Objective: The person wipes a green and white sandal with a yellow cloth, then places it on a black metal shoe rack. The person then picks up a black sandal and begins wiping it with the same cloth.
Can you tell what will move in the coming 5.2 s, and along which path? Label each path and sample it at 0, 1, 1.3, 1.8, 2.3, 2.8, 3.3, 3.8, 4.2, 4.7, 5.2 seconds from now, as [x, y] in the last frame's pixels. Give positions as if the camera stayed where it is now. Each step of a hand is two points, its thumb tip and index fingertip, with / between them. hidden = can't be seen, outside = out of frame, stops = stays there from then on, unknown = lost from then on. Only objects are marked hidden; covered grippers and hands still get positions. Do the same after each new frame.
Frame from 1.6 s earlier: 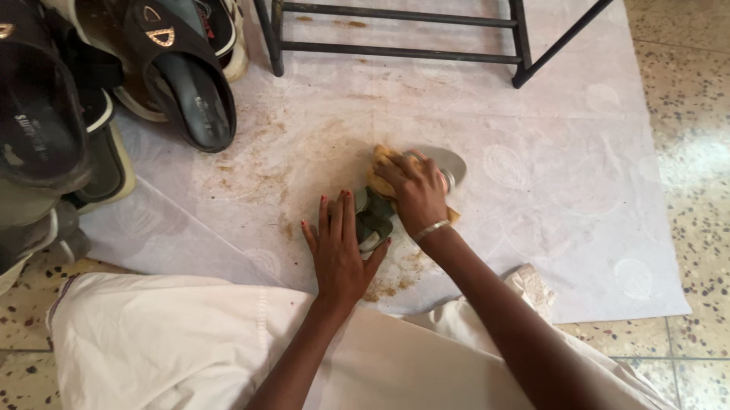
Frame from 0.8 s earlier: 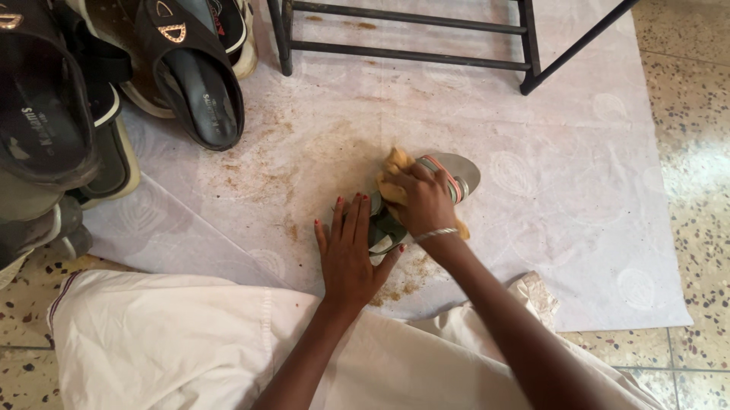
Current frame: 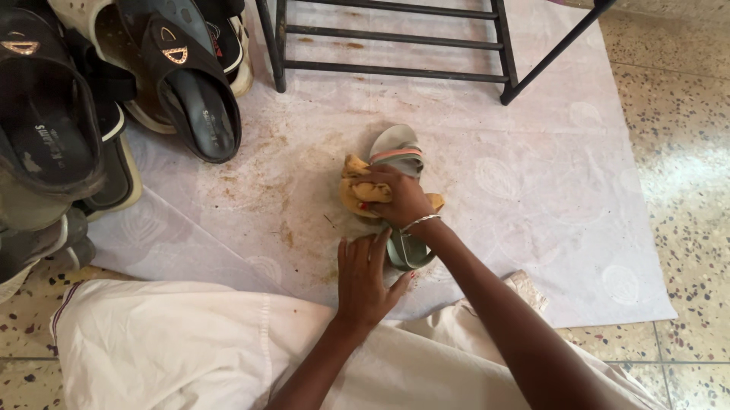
green and white sandal: [400, 196] [401, 197] [405, 197] [326, 223] [324, 223] [325, 223] [323, 225] [325, 228] [328, 223] [321, 219] [323, 220]
yellow cloth: [367, 189] [436, 202] [461, 199] [450, 198] [426, 198] [407, 192] [369, 213] [384, 205] [446, 202] [394, 216] [396, 220]
left hand: [409, 276]/[386, 229] [414, 268]/[393, 212] [418, 263]/[396, 207] [393, 230]/[359, 221] [373, 222]/[358, 220] [337, 219]/[340, 209] [345, 221]/[339, 203] [347, 224]/[335, 197] [395, 225]/[345, 177] [360, 205]/[350, 186] [361, 204]/[350, 186]
right hand: [365, 209]/[354, 181] [427, 201]/[435, 185] [454, 184]/[460, 172] [441, 187]/[449, 172] [415, 200]/[427, 177] [396, 213]/[404, 182] [365, 230]/[364, 206] [375, 213]/[389, 193] [434, 197]/[445, 185] [384, 229]/[379, 208] [385, 240]/[383, 212]

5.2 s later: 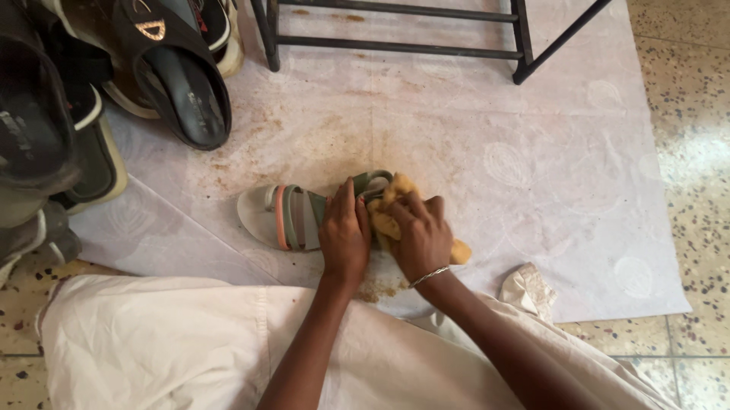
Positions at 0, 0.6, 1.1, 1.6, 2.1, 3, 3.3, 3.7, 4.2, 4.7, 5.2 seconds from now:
green and white sandal: [319, 214] [324, 217] [323, 227] [322, 225] [326, 224] [320, 223] [319, 229] [330, 227] [347, 210] [357, 208] [350, 209]
yellow cloth: [398, 213] [412, 203] [395, 235] [394, 190] [402, 187] [422, 212] [400, 215] [404, 192] [419, 172] [410, 198] [388, 206]
left hand: [360, 197]/[349, 177] [372, 208]/[344, 181] [361, 210]/[361, 210] [350, 206]/[350, 194] [365, 214]/[373, 215] [384, 217]/[388, 202] [366, 209]/[381, 199] [379, 221]/[396, 227] [396, 236]/[387, 236] [398, 261]/[331, 212] [398, 263]/[327, 211]
right hand: [386, 235]/[385, 205] [406, 218]/[407, 194] [385, 260]/[387, 235] [380, 202]/[389, 175] [388, 195]/[395, 172] [409, 221]/[417, 201] [395, 237]/[394, 215] [401, 201]/[406, 179] [412, 182]/[419, 161] [397, 217]/[396, 192] [386, 229]/[378, 200]

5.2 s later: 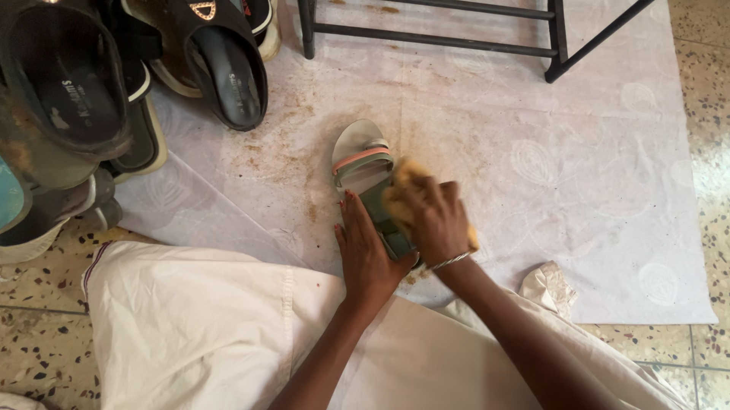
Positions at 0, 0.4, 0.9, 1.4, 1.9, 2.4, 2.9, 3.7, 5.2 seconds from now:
green and white sandal: [374, 196] [374, 193] [376, 192] [378, 193] [381, 194] [379, 194] [383, 194] [381, 191] [385, 186]
yellow cloth: [411, 196] [398, 204] [393, 185] [391, 182] [408, 197] [368, 165] [415, 173] [419, 185] [419, 126]
left hand: [417, 253]/[352, 196] [415, 254]/[355, 189] [417, 244]/[345, 194] [416, 248]/[344, 194] [412, 248]/[355, 192] [414, 238]/[364, 195] [411, 240]/[368, 196] [392, 232]/[359, 177] [372, 220]/[366, 166]
right hand: [407, 218]/[402, 189] [397, 224]/[388, 195] [374, 187]/[366, 162] [378, 190]/[364, 167] [403, 208]/[395, 183] [352, 179]/[339, 155] [401, 180]/[413, 155] [409, 190]/[415, 164] [413, 142]/[408, 126]

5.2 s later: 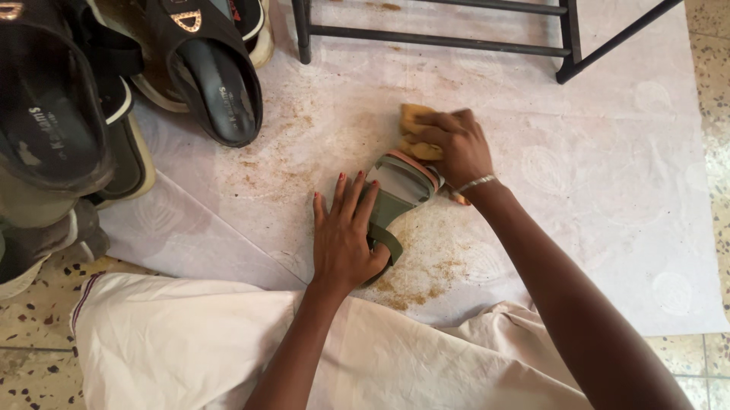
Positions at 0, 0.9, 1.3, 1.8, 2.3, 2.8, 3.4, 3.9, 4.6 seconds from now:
yellow cloth: [424, 136] [411, 173] [399, 209] [394, 200] [397, 204] [390, 191] [405, 203] [398, 195] [394, 207]
left hand: [378, 240]/[370, 183] [377, 240]/[356, 185] [363, 232]/[346, 183] [369, 224]/[340, 180] [378, 226]/[342, 180] [378, 229]/[341, 181] [371, 224]/[338, 181] stops
right hand: [418, 152]/[413, 136] [394, 182]/[379, 171] [392, 235]/[381, 197] [388, 212]/[367, 187] [393, 227]/[372, 197] [379, 206]/[359, 181] [397, 207]/[380, 181] [379, 201]/[367, 174] [385, 228]/[364, 197]

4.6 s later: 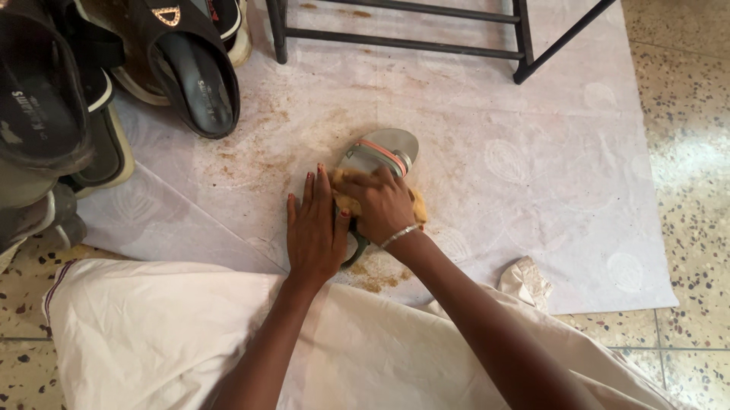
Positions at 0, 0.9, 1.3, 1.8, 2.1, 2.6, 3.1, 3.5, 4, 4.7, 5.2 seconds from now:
yellow cloth: [371, 195] [388, 155] [397, 174] [394, 176] [400, 175] [394, 179] [403, 180] [430, 199] [385, 200] [397, 198] [408, 216]
right hand: [363, 215]/[342, 185] [353, 156]/[342, 136] [399, 193]/[385, 158] [373, 158]/[359, 132] [400, 182]/[385, 152] [368, 160]/[362, 134] [384, 156]/[377, 134] [426, 178]/[420, 160] [382, 217]/[362, 191] [374, 204]/[358, 173] [400, 229]/[382, 198]

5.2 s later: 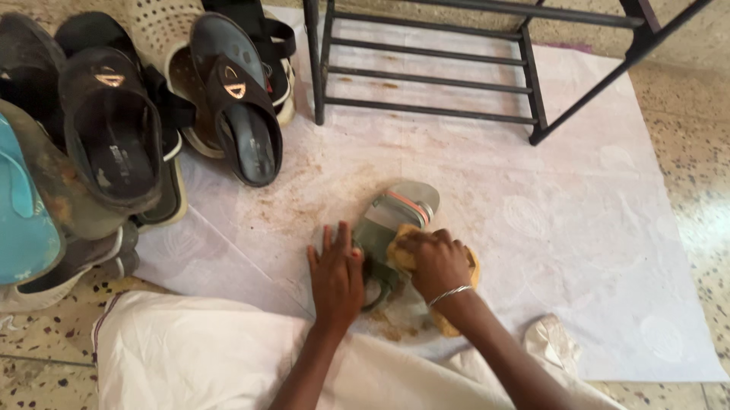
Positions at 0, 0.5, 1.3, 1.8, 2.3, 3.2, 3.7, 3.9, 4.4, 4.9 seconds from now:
green and white sandal: [382, 241] [381, 220] [387, 225] [390, 224] [386, 220] [384, 219] [389, 231] [388, 230] [388, 228] [389, 222]
yellow cloth: [422, 260] [402, 239] [408, 257] [404, 250] [376, 256] [376, 253] [395, 272] [396, 290] [396, 274] [404, 246]
left hand: [356, 253]/[345, 224] [383, 281]/[349, 226] [375, 293]/[353, 229] [378, 288]/[352, 230] [373, 277]/[347, 232] [352, 274]/[336, 222] [365, 255]/[369, 236] [365, 255]/[367, 235] [361, 249]/[366, 231] [388, 274]/[367, 229]
right hand: [415, 272]/[399, 242] [389, 250]/[379, 223] [393, 267]/[381, 241] [394, 262]/[381, 230] [368, 277]/[353, 246] [355, 282]/[342, 249] [366, 300]/[363, 277] [386, 324]/[367, 305] [377, 307]/[361, 283] [398, 249]/[382, 222]

